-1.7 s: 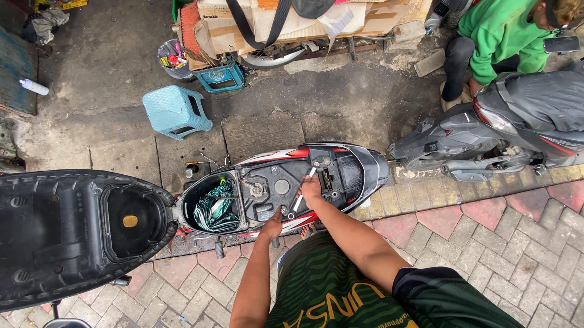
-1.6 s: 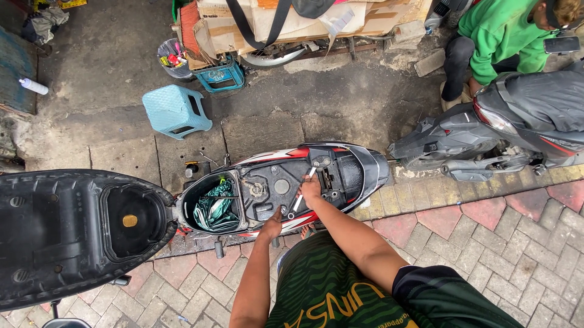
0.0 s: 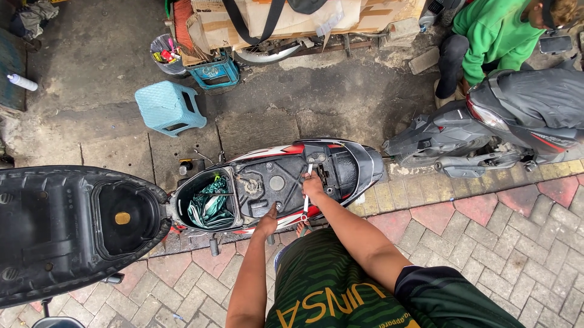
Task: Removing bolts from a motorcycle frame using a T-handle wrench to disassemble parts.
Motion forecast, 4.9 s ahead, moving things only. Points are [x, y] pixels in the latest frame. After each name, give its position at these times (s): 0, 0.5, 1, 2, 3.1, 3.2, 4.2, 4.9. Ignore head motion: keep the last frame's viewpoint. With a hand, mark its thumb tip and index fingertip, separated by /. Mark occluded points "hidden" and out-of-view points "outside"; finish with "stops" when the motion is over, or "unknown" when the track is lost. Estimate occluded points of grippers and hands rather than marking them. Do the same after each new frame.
silver double-ended ring wrench: [308, 190] [318, 187] [335, 176] [321, 156] stops
right hand: [307, 172]/[302, 176] [313, 171]/[308, 176] [320, 166]/[323, 166] [307, 158]/[309, 151] [310, 161]/[310, 155] stops

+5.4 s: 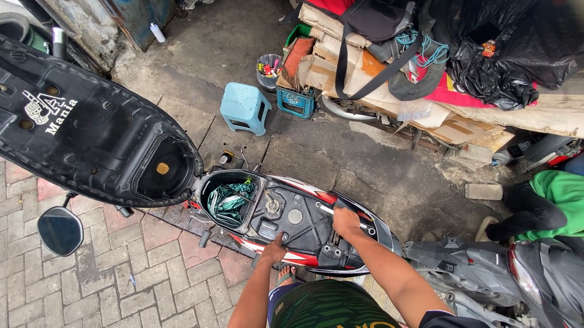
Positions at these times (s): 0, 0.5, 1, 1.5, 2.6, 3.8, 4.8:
silver double-ended ring wrench: [345, 218] [345, 217] [346, 217] [345, 217] [344, 227] [379, 266] [385, 263]
left hand: [288, 249]/[282, 234] [282, 249]/[281, 230] [297, 243]/[305, 230] [295, 244]/[304, 229] [299, 244]/[305, 230] [337, 217]/[337, 212] [327, 217]/[333, 211]
right hand: [336, 219]/[338, 212] [342, 218]/[337, 213] [338, 217]/[337, 217] [340, 217]/[335, 218] [330, 225]/[331, 220] [369, 253]/[375, 250] [375, 255]/[380, 257]

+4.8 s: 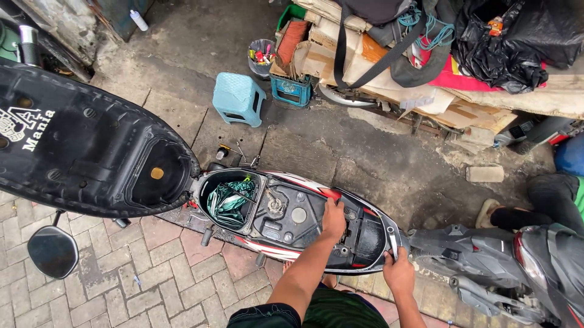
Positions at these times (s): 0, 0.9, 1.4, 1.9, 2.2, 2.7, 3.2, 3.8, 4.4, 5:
right hand: [387, 253]/[392, 255] [388, 253]/[392, 249] [388, 253]/[392, 249] [380, 250]/[388, 249] [380, 247]/[385, 247] [378, 245]/[383, 243] stops

